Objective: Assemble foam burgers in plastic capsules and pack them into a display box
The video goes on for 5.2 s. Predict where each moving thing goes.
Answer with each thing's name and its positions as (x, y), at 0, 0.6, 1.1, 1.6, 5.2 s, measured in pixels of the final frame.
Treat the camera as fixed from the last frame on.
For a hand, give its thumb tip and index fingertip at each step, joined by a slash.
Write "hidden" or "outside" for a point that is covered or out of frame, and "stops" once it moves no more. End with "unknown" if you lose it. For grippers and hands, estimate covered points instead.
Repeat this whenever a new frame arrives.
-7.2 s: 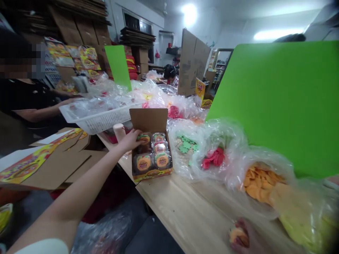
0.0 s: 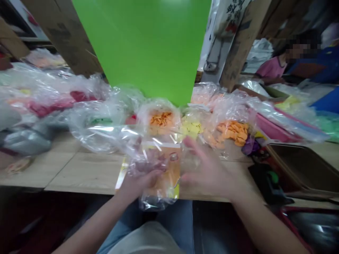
clear plastic wrapping bag: (151, 166) (91, 231) outside (14, 253) hidden
left hand: (159, 170)/(158, 166) (49, 195)/(58, 193) (47, 164)/(58, 169) (35, 162)/(53, 159) (109, 168)/(116, 163)
right hand: (189, 163)/(192, 136) (165, 199)/(173, 199) outside (23, 236)/(23, 218) unknown

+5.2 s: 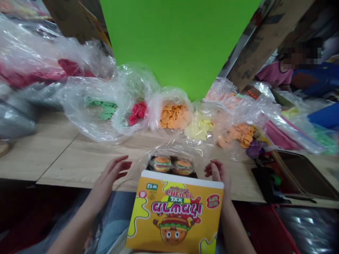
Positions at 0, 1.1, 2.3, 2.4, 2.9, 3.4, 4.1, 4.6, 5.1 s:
yellow burger display box: (175, 205) (175, 205) (177, 203) (178, 202) (175, 202) (175, 200) (171, 194) (171, 202) (172, 213)
clear plastic wrapping bag: hidden (169, 144) (185, 160) (184, 160) (183, 168) (179, 179) (172, 185) (172, 193) (171, 203)
left hand: (131, 166)/(133, 158) (153, 135)/(151, 138) (185, 212)/(197, 196) (185, 205)/(195, 191) (177, 155)/(182, 140) (136, 193)/(143, 182) (154, 154)/(154, 158) unknown

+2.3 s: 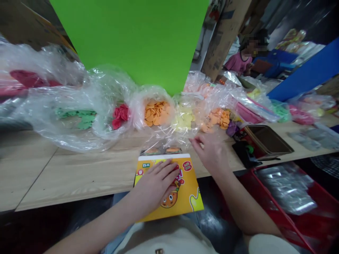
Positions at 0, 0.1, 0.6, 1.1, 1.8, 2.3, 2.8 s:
yellow burger display box: (168, 185) (170, 185) (167, 185) (167, 184) (165, 183) (165, 189) (166, 196)
clear plastic wrapping bag: (168, 147) (168, 148) (169, 155) (167, 165) (164, 174) (164, 181) (165, 188)
left hand: (176, 189)/(184, 174) (176, 185)/(182, 172) (163, 146)/(164, 132) (129, 187)/(134, 176) (142, 152)/(144, 156) unknown
right hand: (192, 140)/(193, 144) (185, 143)/(187, 145) (188, 155)/(188, 154) (203, 181)/(198, 173) (200, 160)/(195, 160) unknown

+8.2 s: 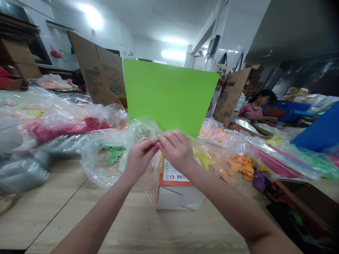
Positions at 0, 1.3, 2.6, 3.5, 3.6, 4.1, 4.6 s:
clear plastic wrapping bag: (172, 169) (181, 171) (184, 178) (188, 178) (189, 177) (196, 185) (198, 191)
left hand: (158, 147)/(159, 145) (165, 131)/(161, 131) (146, 199)/(152, 206) (152, 186)/(149, 190) (151, 185)/(150, 189) (158, 186)/(159, 187) (175, 188)/(180, 174)
right hand: (162, 148)/(158, 142) (208, 250)/(199, 231) (245, 159)/(236, 169) (234, 189)/(232, 192) (236, 190)/(235, 192) (251, 225)/(246, 215) (248, 245)/(243, 237)

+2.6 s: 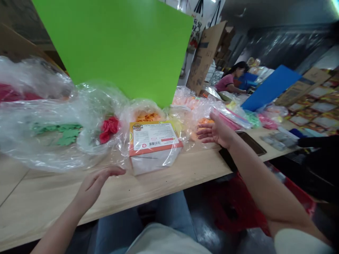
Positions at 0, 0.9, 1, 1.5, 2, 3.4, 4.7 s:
yellow burger display box: (154, 145) (154, 145) (154, 145) (154, 145) (154, 145) (162, 143) (164, 148)
clear plastic wrapping bag: (155, 143) (158, 143) (160, 141) (166, 147) (168, 151) (175, 143) (155, 146)
left hand: (113, 170)/(123, 174) (120, 157)/(118, 161) (120, 156)/(119, 161) (128, 156)/(130, 156) (143, 152)/(148, 139) (188, 162)/(186, 146) (114, 137)/(123, 144)
right hand: (208, 116)/(200, 127) (198, 143)/(197, 145) (199, 143)/(198, 145) (207, 164)/(205, 158) (204, 176)/(202, 173) (195, 155)/(189, 150) (185, 147)/(178, 143)

